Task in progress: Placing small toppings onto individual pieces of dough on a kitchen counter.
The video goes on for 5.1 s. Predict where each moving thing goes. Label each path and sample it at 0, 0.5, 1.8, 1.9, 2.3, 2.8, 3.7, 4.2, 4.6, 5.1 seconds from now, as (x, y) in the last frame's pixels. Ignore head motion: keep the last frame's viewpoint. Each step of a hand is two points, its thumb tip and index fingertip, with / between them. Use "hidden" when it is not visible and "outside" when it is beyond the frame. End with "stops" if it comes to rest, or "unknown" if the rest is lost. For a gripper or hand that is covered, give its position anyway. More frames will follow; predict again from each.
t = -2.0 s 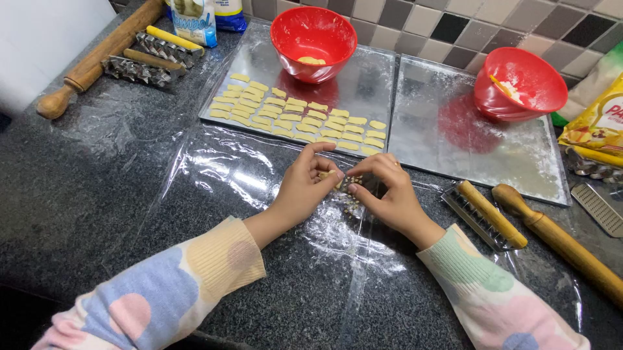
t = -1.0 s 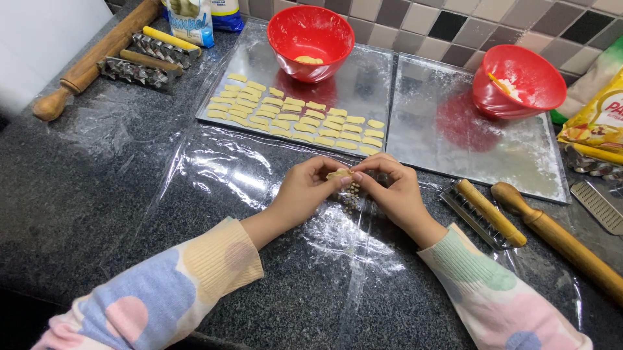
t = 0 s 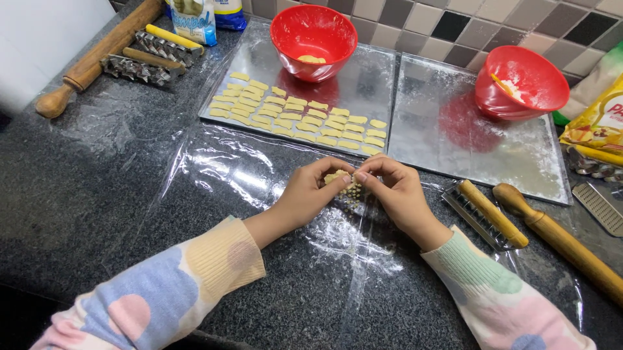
small flat yellow dough piece: (337, 178) (329, 176) (323, 166) (322, 166) (323, 167) (322, 169) (336, 173) (335, 208) (333, 209) (332, 198)
left hand: (346, 181)/(350, 173) (347, 177)/(346, 174) (336, 161)/(336, 160) (335, 160)/(336, 160) (336, 161)/(336, 161) (335, 163)/(336, 162) (340, 163)/(341, 163) (341, 207)/(337, 186) (332, 220)/(330, 205) (334, 207)/(333, 193)
right hand: (357, 175)/(357, 174) (356, 178)/(355, 178) (343, 186)/(343, 185) (343, 189)/(342, 189) (357, 191)/(342, 192) (360, 193)/(343, 191) (360, 175)/(349, 166) (358, 174)/(350, 170) (358, 176)/(352, 174) (340, 194)/(341, 191)

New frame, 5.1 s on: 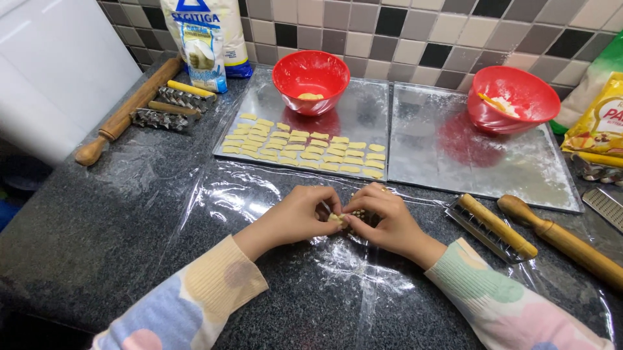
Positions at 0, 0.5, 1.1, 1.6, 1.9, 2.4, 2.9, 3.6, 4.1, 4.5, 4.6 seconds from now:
small flat yellow dough piece: (337, 221) (338, 219) (331, 198) (328, 190) (329, 191) (330, 192) (332, 192) (333, 193) (334, 195) (339, 201) (343, 205)
left hand: (340, 230)/(338, 216) (343, 209)/(343, 204) (330, 188)/(331, 188) (327, 179)/(327, 180) (327, 180)/(328, 179) (328, 180)/(329, 179) (330, 180)/(331, 179) (332, 181)/(333, 180) (334, 182)/(335, 181) (339, 190)/(339, 187) (342, 195)/(342, 192)
right hand: (343, 216)/(344, 213) (351, 204)/(348, 204) (363, 189)/(356, 189) (350, 207)/(349, 204) (345, 213)/(352, 211) (356, 196)/(355, 196) (398, 186)/(391, 187) (358, 210)/(359, 204) (350, 216)/(345, 215) (360, 207)/(355, 203) (355, 210)/(353, 204)

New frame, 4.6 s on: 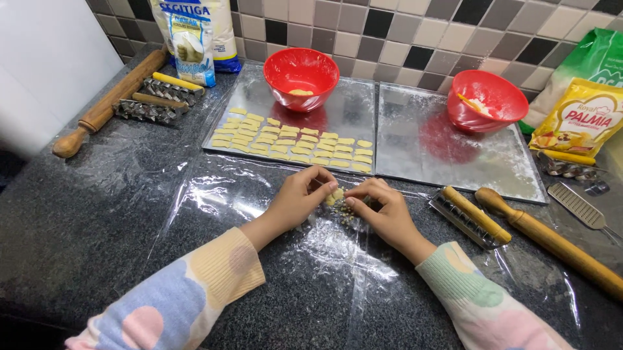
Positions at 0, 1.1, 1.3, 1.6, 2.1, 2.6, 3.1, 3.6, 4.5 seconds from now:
left hand: (334, 185)/(334, 183) (337, 199)/(337, 194) (334, 196)/(333, 191) (338, 198)/(338, 194) (335, 199)/(335, 195) (334, 197)/(333, 193) (333, 192)/(332, 188) (334, 194)/(332, 189) (342, 208)/(341, 203)
right hand: (347, 200)/(345, 194) (352, 196)/(352, 198) (358, 190)/(352, 196) (346, 201)/(345, 197) (356, 195)/(353, 198) (355, 193)/(357, 194) (336, 218)/(335, 215) (348, 208)/(340, 202) (348, 205)/(350, 205)

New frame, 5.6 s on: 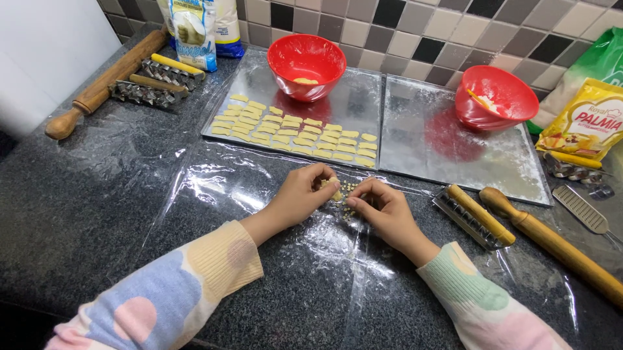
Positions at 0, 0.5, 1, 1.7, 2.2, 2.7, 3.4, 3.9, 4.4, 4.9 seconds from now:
left hand: (336, 187)/(335, 183) (333, 185)/(333, 182) (335, 185)/(334, 181) (335, 187)/(334, 182) (347, 198)/(344, 191) (335, 192)/(334, 184) (334, 189)/(334, 182) (333, 183)/(330, 176) (334, 183)/(331, 177) (340, 186)/(337, 179)
right hand: (348, 202)/(350, 199) (346, 205)/(338, 199) (349, 212)/(347, 211) (353, 205)/(345, 198) (351, 197)/(349, 191) (357, 193)/(354, 196) (345, 201)/(349, 204) (340, 206)/(332, 201) (344, 209)/(340, 210) (354, 194)/(351, 184)

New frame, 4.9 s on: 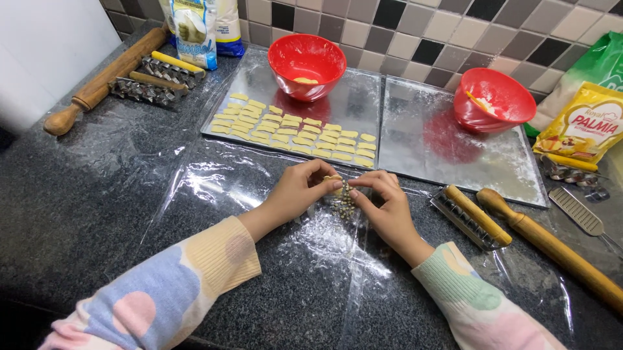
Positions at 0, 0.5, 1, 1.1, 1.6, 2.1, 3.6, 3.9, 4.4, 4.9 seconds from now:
small flat yellow dough piece: (334, 183) (339, 192) (321, 178) (321, 177) (322, 179) (323, 180) (327, 184) (328, 185) (329, 185) (333, 189)
left hand: (339, 186)/(337, 179) (344, 201)/(340, 187) (327, 180)/(329, 170) (327, 181)/(330, 170) (328, 183)/(330, 171) (328, 183)/(330, 173) (333, 187)/(334, 182) (332, 187)/(334, 181) (332, 186)/(334, 181) (340, 193)/(340, 184)
right hand: (353, 194)/(350, 184) (348, 196)/(348, 192) (353, 192)/(348, 194) (355, 190)/(351, 194) (343, 200)/(346, 205) (338, 212)/(337, 214) (359, 190)/(354, 192) (351, 194)/(351, 194) (338, 215)/(340, 215) (354, 198)/(349, 194)

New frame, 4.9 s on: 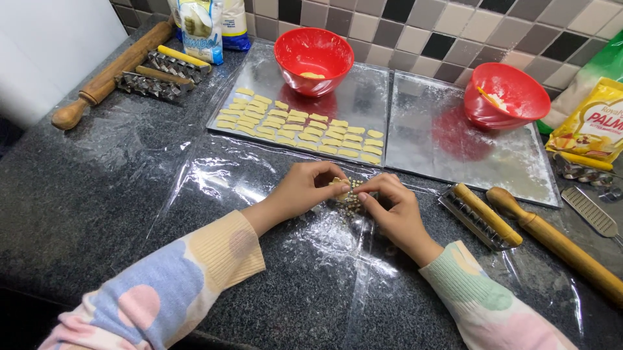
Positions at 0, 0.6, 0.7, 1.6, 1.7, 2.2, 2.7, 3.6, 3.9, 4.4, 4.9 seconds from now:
small flat yellow dough piece: (339, 186) (343, 201) (341, 203) (336, 194) (336, 194) (335, 193) (345, 194) (336, 191) (336, 189) (333, 185) (344, 192)
left hand: (346, 190)/(345, 180) (350, 203)/(350, 196) (350, 207)/(351, 202) (342, 196)/(342, 190) (342, 195)/(342, 190) (342, 195)/(342, 189) (348, 199)/(349, 191) (343, 198)/(341, 192) (341, 194)/(341, 188) (337, 186)/(338, 181) (349, 198)/(347, 188)
right hand: (360, 195)/(355, 191) (354, 200)/(354, 196) (352, 204)/(354, 201) (356, 196)/(354, 202) (356, 197)/(354, 205) (351, 211)/(347, 212) (354, 199)/(353, 188) (365, 188)/(364, 190) (361, 191)/(359, 198) (341, 217)/(336, 215) (353, 199)/(353, 188)

